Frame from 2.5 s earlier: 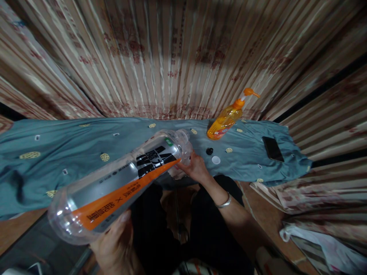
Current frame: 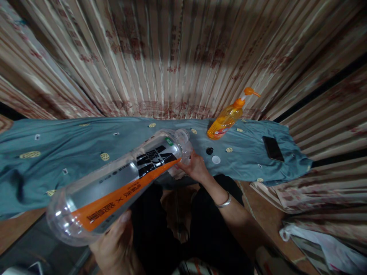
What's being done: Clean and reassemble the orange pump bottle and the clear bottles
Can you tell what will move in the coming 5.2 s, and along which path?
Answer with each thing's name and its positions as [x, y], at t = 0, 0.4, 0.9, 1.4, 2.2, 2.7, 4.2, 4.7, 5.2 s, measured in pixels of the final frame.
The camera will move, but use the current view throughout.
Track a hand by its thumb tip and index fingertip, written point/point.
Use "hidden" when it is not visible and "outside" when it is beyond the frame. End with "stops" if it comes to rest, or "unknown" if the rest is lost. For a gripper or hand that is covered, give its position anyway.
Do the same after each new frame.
left hand: [142, 200]/[107, 190] [140, 200]/[108, 189] [142, 199]/[102, 184] [141, 200]/[111, 196] [141, 199]/[107, 194] [138, 199]/[111, 194] [140, 199]/[103, 188] [139, 200]/[112, 194] [138, 200]/[107, 191]

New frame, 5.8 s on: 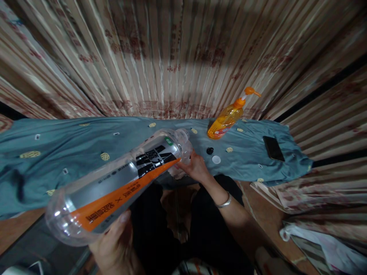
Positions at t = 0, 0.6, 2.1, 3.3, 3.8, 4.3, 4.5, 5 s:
large clear bottle with orange and silver label: [118, 188] [118, 188] [125, 181] [127, 183] [125, 185] [122, 187] [123, 185] [125, 181]
left hand: [139, 200]/[107, 196] [134, 198]/[100, 189] [132, 197]/[96, 182] [129, 200]/[98, 190] unknown
right hand: [173, 162]/[179, 151] [171, 162]/[180, 147] [174, 158]/[178, 143] stops

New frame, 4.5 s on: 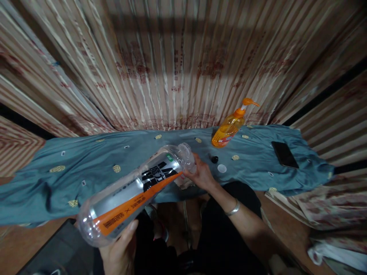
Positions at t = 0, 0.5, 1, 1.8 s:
large clear bottle with orange and silver label: [132, 196] [134, 192] [138, 190] [141, 190]
left hand: [137, 210]/[115, 202] [139, 209]/[109, 194] [139, 211]/[107, 194] [143, 211]/[104, 196]

